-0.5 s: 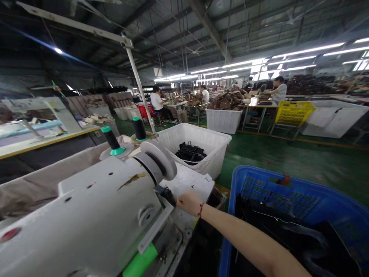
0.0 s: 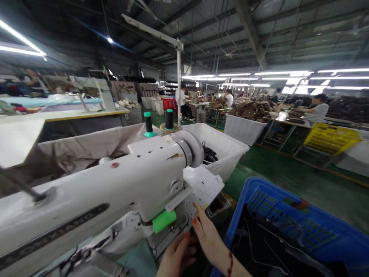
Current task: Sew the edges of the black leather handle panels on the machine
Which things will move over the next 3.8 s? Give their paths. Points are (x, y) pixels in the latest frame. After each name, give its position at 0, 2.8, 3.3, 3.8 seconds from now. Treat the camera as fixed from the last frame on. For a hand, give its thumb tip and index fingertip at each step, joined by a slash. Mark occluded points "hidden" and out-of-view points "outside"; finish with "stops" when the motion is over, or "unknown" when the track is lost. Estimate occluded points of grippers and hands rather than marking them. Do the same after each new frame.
right hand: (194, 220)/(191, 211) outside unknown

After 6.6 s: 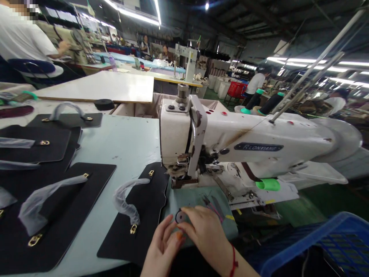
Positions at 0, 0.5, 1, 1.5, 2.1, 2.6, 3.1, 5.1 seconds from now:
black leather panel with wrapped handle: (135, 214) (135, 214) (135, 214) (135, 214) (135, 214) (135, 214) hidden (142, 217)
small thread bobbin: (180, 217) (180, 235) (179, 268) (172, 254) hidden hidden hidden hidden
dark round bobbin case: (180, 215) (182, 231) (183, 260) (177, 248) (190, 178) hidden hidden hidden
right hand: (180, 220)/(180, 212) (198, 234)/(193, 237) (180, 237)/(180, 245) (198, 245)/(189, 215) (192, 184)/(190, 182) (184, 178)/(182, 177) (180, 181)/(181, 178) (308, 168)/(294, 171)

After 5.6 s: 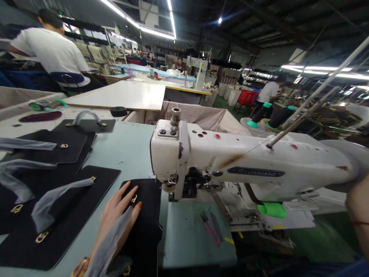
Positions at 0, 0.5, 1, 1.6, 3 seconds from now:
black leather panel with wrapped handle: (137, 229) (130, 233) (132, 232) (125, 230) (124, 230)
pink thread snips: (210, 228) (210, 228) (209, 222) (183, 207) (180, 202)
left hand: (137, 201)/(137, 186) (128, 208)/(129, 191) (129, 207)/(131, 188) (127, 202)/(129, 188) (126, 201)/(127, 186)

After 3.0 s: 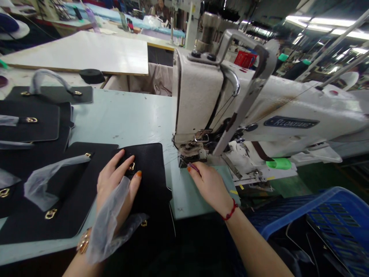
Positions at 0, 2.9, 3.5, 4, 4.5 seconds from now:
black leather panel with wrapped handle: (144, 196) (116, 203) (115, 212) stops
pink thread snips: (193, 167) (196, 184) stops
left hand: (138, 171)/(135, 157) (123, 176)/(123, 164) (176, 168)/(176, 164) (166, 162)/(159, 176) (165, 167)/(161, 176)

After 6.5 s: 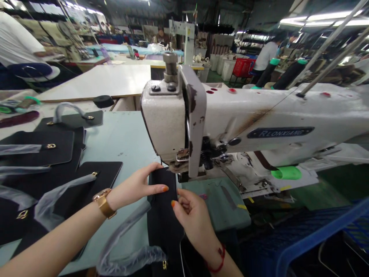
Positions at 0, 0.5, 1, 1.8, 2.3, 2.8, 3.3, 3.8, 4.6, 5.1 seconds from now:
black leather panel with wrapped handle: (161, 225) (159, 214) (164, 211) (161, 212) (164, 212) (166, 218) (168, 219) (169, 219) (169, 217) (164, 216)
pink thread snips: (203, 198) (203, 198) (203, 198) (203, 198) (203, 198) (187, 202) (187, 206) (180, 204) (199, 205) (210, 206)
left hand: (167, 187)/(166, 172) (158, 180)/(155, 180) (161, 181)/(160, 175) (159, 183)/(157, 178) (159, 184)/(157, 179) (158, 183)/(157, 182) (158, 183)/(155, 181) (158, 184)/(155, 182) (163, 183)/(161, 180) (167, 177)/(167, 176)
right hand: (174, 203)/(168, 195) (166, 199)/(166, 191) (163, 207)/(168, 197) (171, 196)/(168, 201) (170, 196)/(166, 198) (190, 196)/(186, 195) (192, 208)/(189, 202) (183, 202)/(177, 208) (193, 199)/(192, 196) (178, 200)/(182, 218)

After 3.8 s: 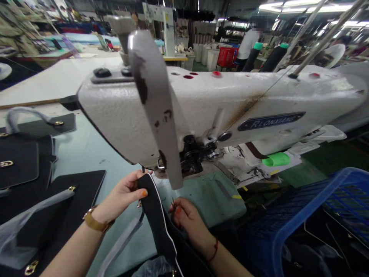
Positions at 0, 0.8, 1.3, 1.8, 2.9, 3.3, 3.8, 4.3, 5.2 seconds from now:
pink thread snips: (175, 206) (196, 204) (206, 203) stops
left hand: (148, 190)/(144, 188) (153, 188)/(151, 185) (157, 181)/(157, 179) (158, 170)/(163, 165) (159, 170)/(164, 163) (161, 171)/(165, 159) (160, 170)/(165, 161) (154, 165)/(161, 167) (152, 202)/(159, 191)
right hand: (177, 205)/(171, 212) (188, 199)/(187, 196) (172, 205)/(178, 222) (170, 194)/(174, 208) (169, 195)/(174, 208) (169, 195)/(171, 205) (169, 194)/(171, 206) (169, 188)/(172, 200) (167, 200)/(167, 207)

